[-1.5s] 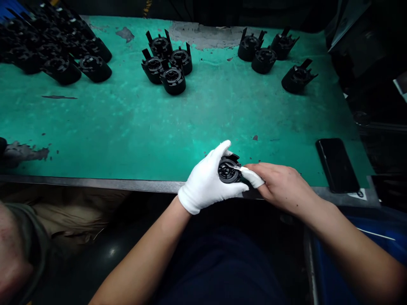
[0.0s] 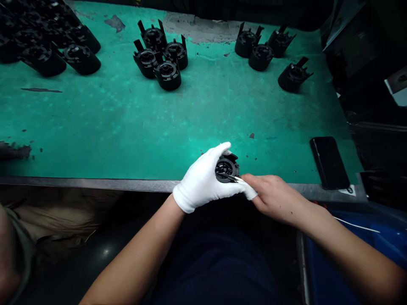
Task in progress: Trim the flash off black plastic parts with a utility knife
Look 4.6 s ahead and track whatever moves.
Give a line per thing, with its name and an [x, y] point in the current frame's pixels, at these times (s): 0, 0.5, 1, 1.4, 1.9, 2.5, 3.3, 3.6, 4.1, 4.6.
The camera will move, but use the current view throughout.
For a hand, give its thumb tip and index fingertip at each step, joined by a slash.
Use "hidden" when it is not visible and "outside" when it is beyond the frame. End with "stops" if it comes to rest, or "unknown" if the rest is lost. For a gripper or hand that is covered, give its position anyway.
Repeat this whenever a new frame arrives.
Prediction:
slim metal utility knife: [237, 179] [243, 172] [242, 175] [245, 174] [243, 164] [244, 180] [236, 144] [243, 164] [245, 173] [244, 175]
left hand: [247, 190]/[231, 144] [247, 190]/[221, 148] [246, 187]/[224, 149] [246, 188]/[225, 150] [246, 187]/[225, 149] [247, 187]/[226, 149] [243, 211]/[215, 176] [244, 184]/[214, 144] [245, 182]/[223, 149] [248, 180]/[223, 151]
right hand: [254, 191]/[241, 189] [263, 184]/[243, 176] [266, 186]/[248, 180] [270, 182]/[246, 174] [260, 170]/[241, 160] [264, 189]/[244, 179] [249, 164]/[234, 147] [262, 174]/[244, 162] [269, 187]/[246, 170] [265, 192]/[240, 180]

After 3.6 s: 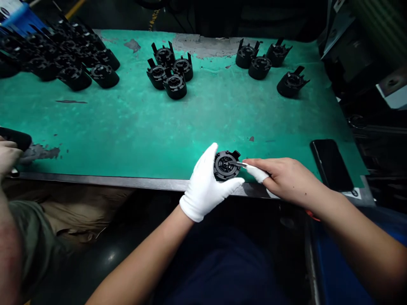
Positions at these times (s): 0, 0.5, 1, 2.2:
slim metal utility knife: [243, 164] [244, 173] [243, 174] [238, 171]
left hand: [243, 182]/[215, 145] [244, 180]/[223, 150] [247, 179]/[223, 151] [238, 176]/[218, 149]
right hand: [260, 174]/[243, 163] [267, 186]/[245, 170] [263, 190]/[240, 179] [256, 185]/[239, 172]

